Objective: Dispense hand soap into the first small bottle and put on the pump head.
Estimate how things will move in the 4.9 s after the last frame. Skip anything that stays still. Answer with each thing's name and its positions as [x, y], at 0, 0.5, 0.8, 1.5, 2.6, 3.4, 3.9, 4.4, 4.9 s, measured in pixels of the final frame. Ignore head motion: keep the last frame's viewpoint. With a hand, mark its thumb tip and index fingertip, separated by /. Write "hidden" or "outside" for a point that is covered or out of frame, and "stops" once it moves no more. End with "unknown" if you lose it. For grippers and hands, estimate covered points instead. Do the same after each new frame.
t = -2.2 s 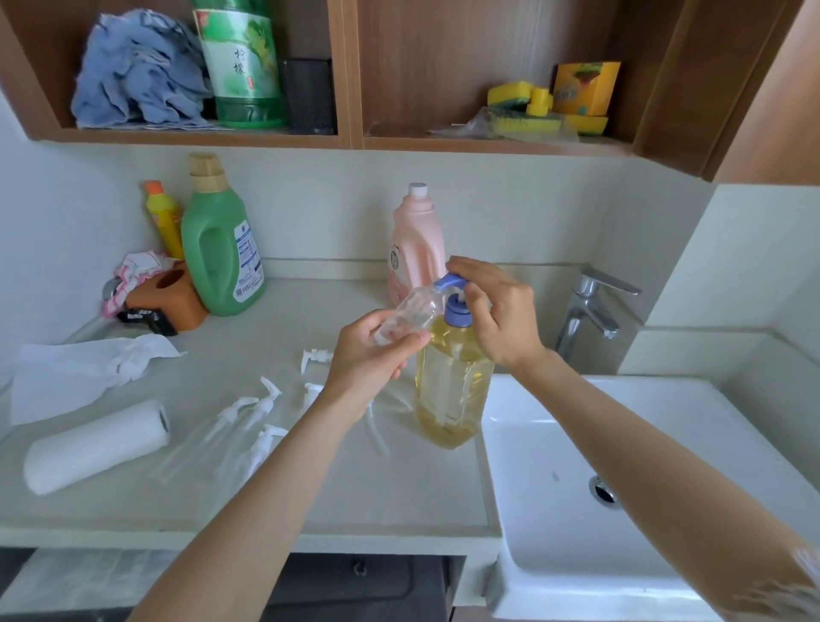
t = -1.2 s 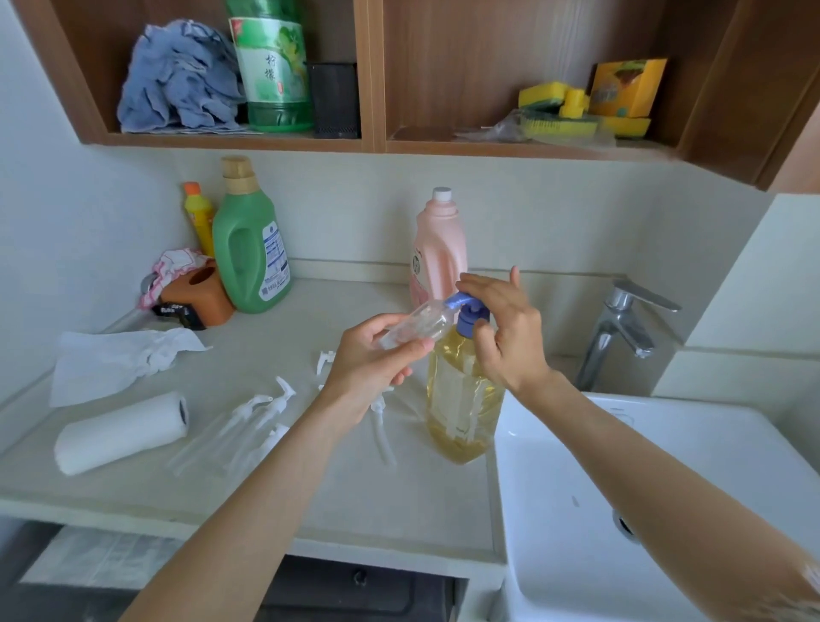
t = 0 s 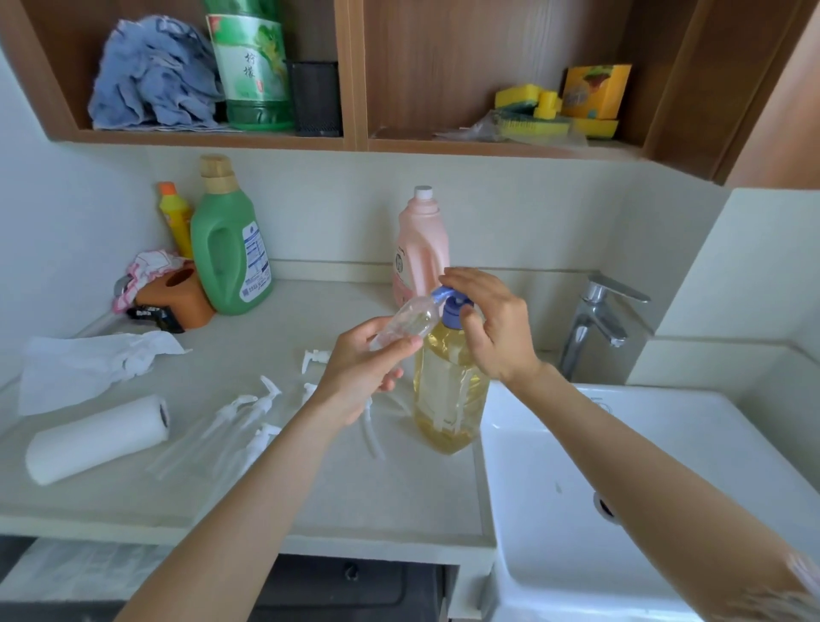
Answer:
small clear plastic bottle: [406, 323] [409, 326] [408, 330] [381, 321] [408, 253] [408, 344] [410, 337] [404, 324] [401, 341]
left hand: [420, 339]/[415, 327] [421, 341]/[420, 332] [421, 344]/[420, 340] [374, 293]/[421, 337] [407, 310]/[438, 288] [418, 369]/[399, 342] [419, 354]/[415, 340] [417, 340]/[414, 326] [419, 352]/[416, 333]
right hand: [468, 302]/[444, 281] [471, 299]/[445, 279] [474, 301]/[444, 282] [393, 274]/[379, 261] [398, 192]/[383, 200] [455, 286]/[447, 274] [473, 288]/[448, 282] [467, 266]/[444, 273] [465, 308]/[441, 291]

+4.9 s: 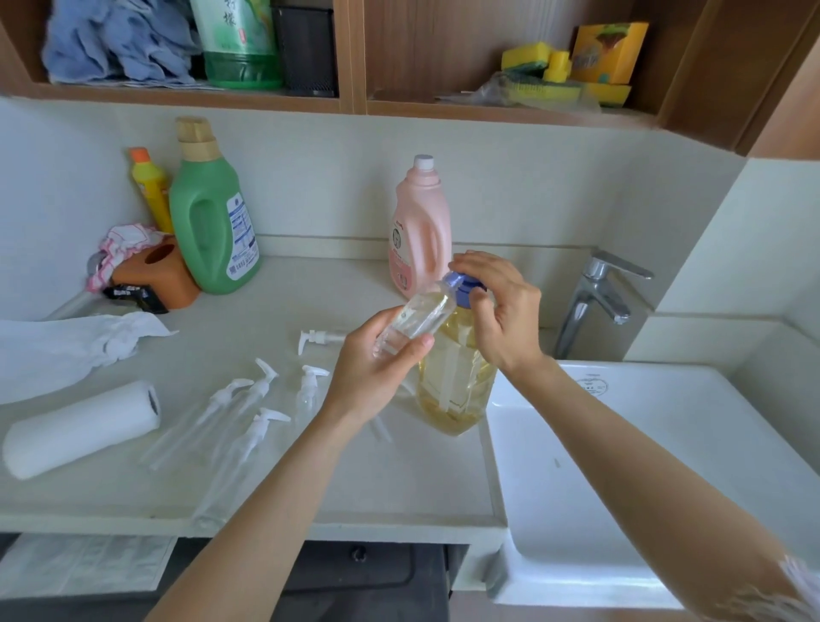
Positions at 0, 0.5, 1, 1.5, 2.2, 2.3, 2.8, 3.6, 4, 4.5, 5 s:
small clear plastic bottle: [414, 321] [417, 310] [420, 305] [423, 313] [417, 312] [417, 312] [416, 301] [415, 300] [413, 304] [412, 306] [412, 314]
right hand: [481, 285]/[453, 267] [486, 270]/[458, 258] [498, 247]/[463, 243] [493, 283]/[459, 269] [488, 279]/[457, 269] [489, 280]/[457, 269] [485, 257]/[461, 255] [486, 260]/[460, 252] [480, 261]/[456, 254] [484, 269]/[458, 253] [484, 284]/[452, 271]

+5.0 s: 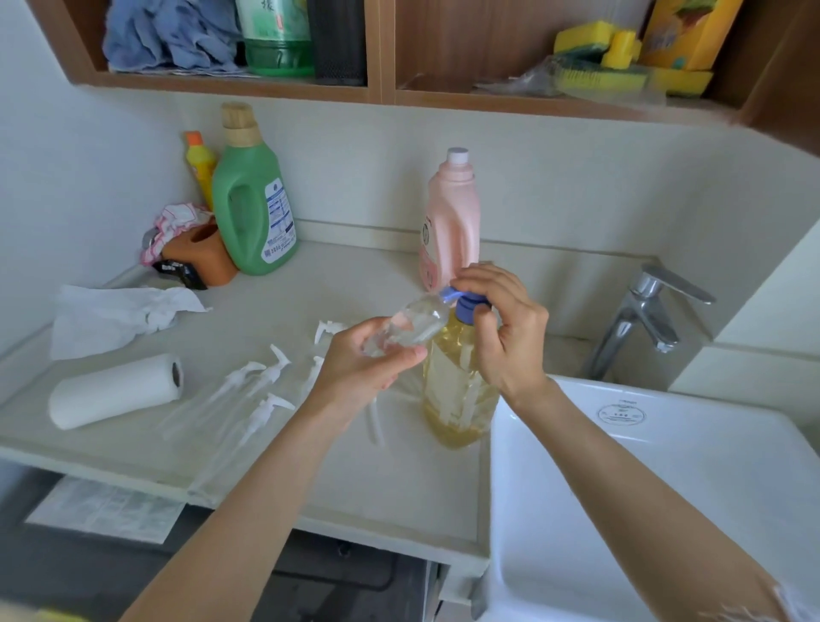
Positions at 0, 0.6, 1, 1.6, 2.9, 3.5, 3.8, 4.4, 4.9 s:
small clear plastic bottle: [407, 326] [410, 319] [410, 321] [301, 400] [317, 436] [328, 431] [329, 433] stops
white pump head with tube: [374, 413] [374, 413] [374, 413] [374, 413] [335, 367] [319, 400] [325, 403] stops
left hand: [424, 351]/[416, 332] [431, 346]/[419, 338] [430, 349]/[422, 343] [324, 419]/[324, 399] [339, 437]/[341, 404] [344, 450]/[343, 421] [345, 449]/[343, 421] [350, 450]/[349, 419] [354, 454]/[351, 424]
right hand: [487, 301]/[456, 283] [491, 284]/[459, 271] [490, 289]/[455, 272] [366, 362]/[361, 349] [332, 377]/[325, 371] [317, 413]/[343, 374] [307, 420]/[335, 339] [310, 421]/[333, 344] [320, 424]/[318, 393]

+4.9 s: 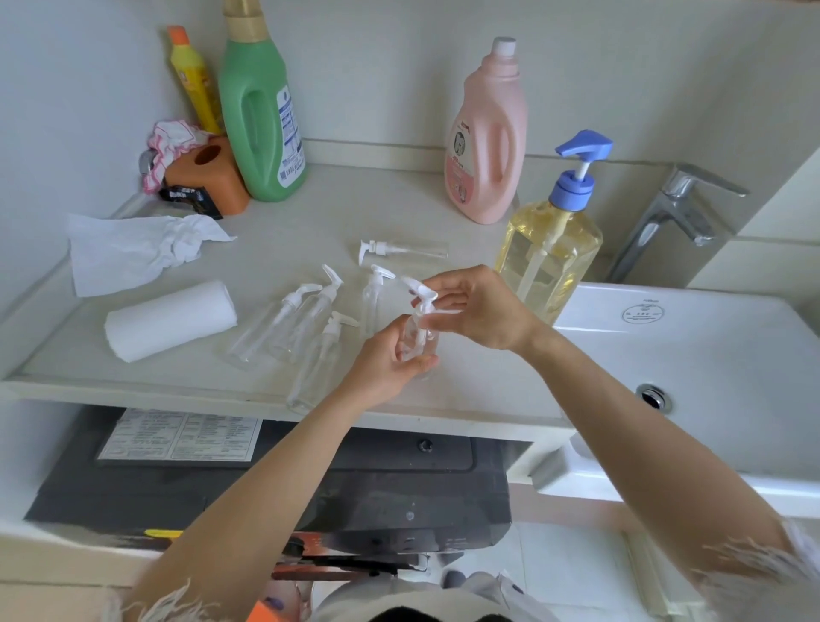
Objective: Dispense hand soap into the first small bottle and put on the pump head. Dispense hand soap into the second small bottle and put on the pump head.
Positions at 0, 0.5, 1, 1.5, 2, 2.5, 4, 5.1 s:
small clear plastic bottle: [416, 341] [420, 342] [423, 336] [392, 265] [262, 251] stops
white pump head with tube: [422, 303] [423, 305] [428, 296] [403, 206] [250, 203] [252, 215] stops
small clear plastic bottle: [370, 309] [370, 309] [370, 309] [370, 309] [370, 309] [370, 309] [458, 298] [425, 333]
white pump head with tube: [377, 278] [377, 278] [377, 278] [377, 278] [377, 278] [377, 278] [408, 242] [386, 265]
left hand: [442, 353]/[429, 330] [443, 343]/[437, 321] [446, 339]/[431, 325] [416, 266]/[396, 252] [278, 241]/[266, 235] [267, 262]/[247, 238] [421, 243]/[430, 232] [398, 268]/[405, 255]
right hand: [417, 325]/[410, 296] [422, 326]/[411, 307] [422, 315]/[419, 302] [400, 214]/[405, 202] [363, 273]/[364, 255] [352, 305]/[388, 280] [457, 306]/[455, 285] [413, 327]/[412, 310]

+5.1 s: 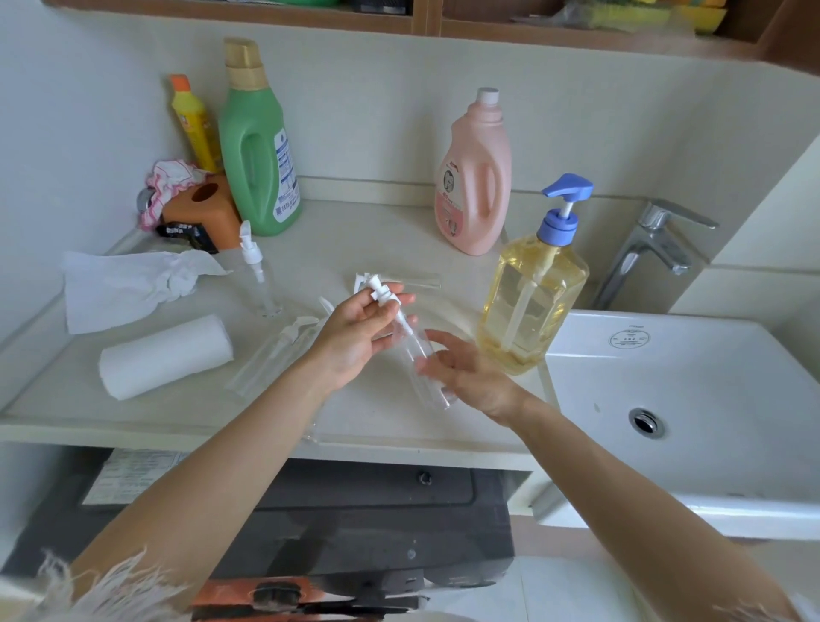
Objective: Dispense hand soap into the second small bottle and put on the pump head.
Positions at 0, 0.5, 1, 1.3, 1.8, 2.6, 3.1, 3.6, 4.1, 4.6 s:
small clear plastic bottle: [424, 364] [464, 356] [485, 354] [496, 314] [495, 239] [493, 231] [498, 242] [489, 255] [491, 267] [498, 260]
white pump head with tube: [384, 298] [363, 269] [400, 326] [434, 330] stops
left hand: [397, 301]/[403, 289] [368, 260]/[372, 258] [407, 331]/[392, 341] [484, 281]/[480, 276] [537, 213]/[532, 200] [554, 234]/[526, 224] [570, 228]/[541, 223] [552, 241]/[539, 239] [539, 263]/[544, 249] [552, 235]/[549, 237]
right hand: [412, 359]/[411, 342] [441, 371]/[452, 341] [465, 356]/[473, 327] [487, 320]/[490, 289] [587, 242]/[591, 206] [572, 184]/[558, 181] [602, 195]/[557, 184] [609, 195]/[559, 187] [591, 212]/[552, 200] [604, 175]/[558, 182]

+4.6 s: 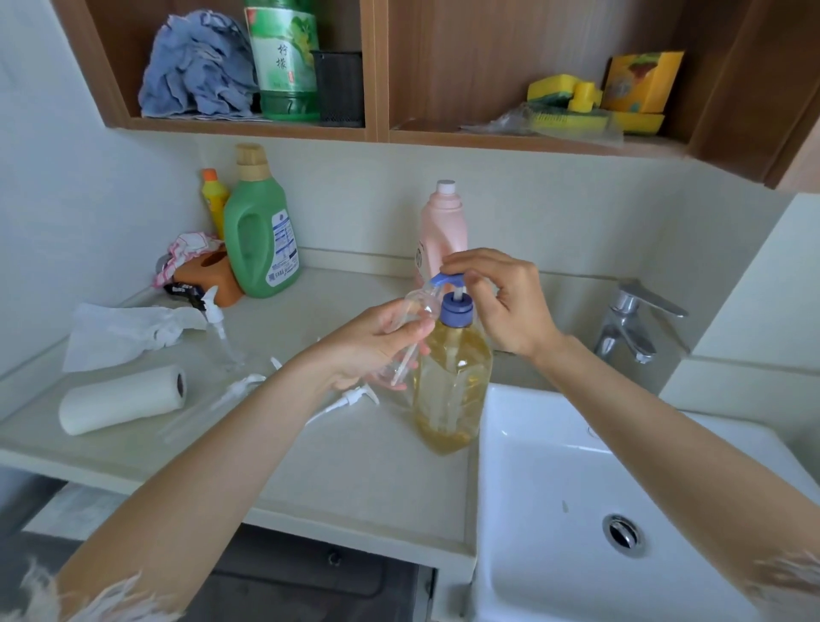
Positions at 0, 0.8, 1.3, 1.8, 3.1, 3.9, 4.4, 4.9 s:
left hand: [433, 318]/[439, 318] [412, 334]/[410, 330] [398, 330]/[394, 340] [400, 318]/[406, 332] [400, 326]/[405, 343] [403, 328]/[413, 342] [405, 324]/[413, 333] [407, 343]/[405, 344]
right hand: [476, 266]/[446, 269] [481, 277]/[445, 272] [470, 304]/[441, 293] [475, 275]/[443, 276] [475, 300]/[442, 293] [472, 306]/[440, 292] [478, 271]/[444, 271] [473, 303]/[443, 293]

